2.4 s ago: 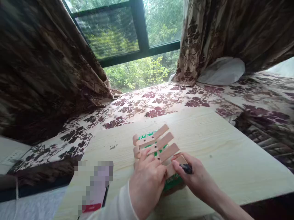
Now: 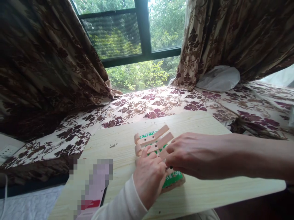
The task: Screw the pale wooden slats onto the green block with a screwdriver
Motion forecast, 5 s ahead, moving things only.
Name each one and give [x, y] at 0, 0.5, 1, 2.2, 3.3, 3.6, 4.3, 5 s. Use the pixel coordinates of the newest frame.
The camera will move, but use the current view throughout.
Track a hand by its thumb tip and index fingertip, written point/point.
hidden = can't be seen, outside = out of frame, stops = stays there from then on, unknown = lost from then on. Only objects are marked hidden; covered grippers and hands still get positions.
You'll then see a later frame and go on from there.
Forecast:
left hand: [171, 169]/[172, 164] [169, 165]/[172, 157] [172, 163]/[173, 156] [168, 163]/[169, 160] unknown

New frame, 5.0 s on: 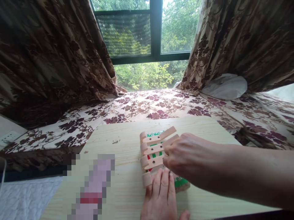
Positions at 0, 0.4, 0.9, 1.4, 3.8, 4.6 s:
black-handled screwdriver: [173, 167] [174, 167] [173, 166] hidden [166, 139] [166, 138]
right hand: [180, 165]/[181, 173] [182, 165]/[183, 168] [181, 164]/[186, 171] [176, 166]/[181, 175] [167, 140]/[167, 141] [165, 139]/[169, 138]

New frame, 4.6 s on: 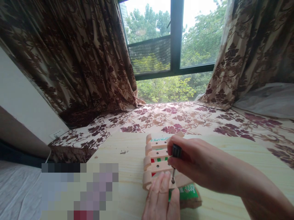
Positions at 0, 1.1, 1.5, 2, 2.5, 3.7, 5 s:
left hand: [171, 196]/[176, 191] [191, 213]/[176, 182] [191, 213]/[176, 182] [192, 216]/[176, 181] [193, 216]/[176, 182] [192, 216]/[177, 182] outside/[167, 219]
right hand: [174, 160]/[179, 161] [171, 161]/[176, 162] [175, 163]/[174, 162] [170, 161]/[181, 163] [169, 159]/[180, 160] [169, 160]/[179, 163] [165, 156]/[178, 160]

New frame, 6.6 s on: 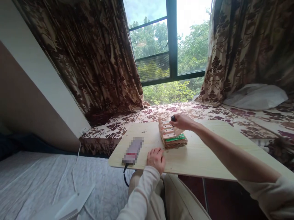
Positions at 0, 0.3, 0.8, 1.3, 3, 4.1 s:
right hand: [171, 123]/[172, 121] [171, 123]/[172, 121] [173, 123]/[173, 121] [174, 121]/[177, 125] [169, 119]/[175, 120] [171, 120]/[175, 120]

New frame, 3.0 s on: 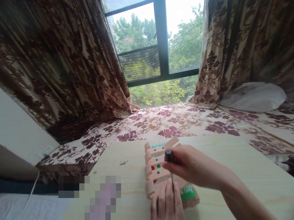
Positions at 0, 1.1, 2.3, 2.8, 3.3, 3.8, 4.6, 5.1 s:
black-handled screwdriver: [170, 164] [171, 165] [172, 161] [172, 160] [174, 158] [172, 162] [168, 168] [171, 172]
right hand: [165, 164]/[177, 168] [169, 168]/[178, 169] [168, 165]/[178, 166] [168, 164]/[177, 165] [169, 159]/[181, 165] [168, 163]/[179, 166] [165, 170]/[173, 174] [167, 174]/[179, 178]

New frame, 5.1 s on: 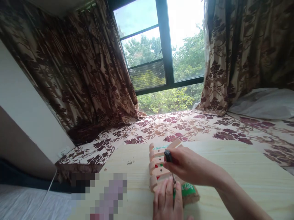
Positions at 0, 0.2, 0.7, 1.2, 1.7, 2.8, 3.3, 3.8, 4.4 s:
black-handled screwdriver: [170, 163] [171, 164] [171, 165] [172, 159] [171, 158] [169, 147] [165, 149] [166, 151] [166, 153]
left hand: [189, 210]/[178, 184] [184, 202]/[178, 182] [181, 201]/[179, 183] [181, 200]/[178, 181] [183, 200]/[178, 181] [173, 178]/[175, 170] unknown
right hand: [167, 165]/[176, 168] [167, 164]/[175, 169] [169, 166]/[176, 169] [169, 162]/[174, 164] [169, 161]/[175, 162] [168, 150]/[173, 151] [162, 152]/[169, 154] [164, 153]/[169, 156] [163, 153]/[168, 157]

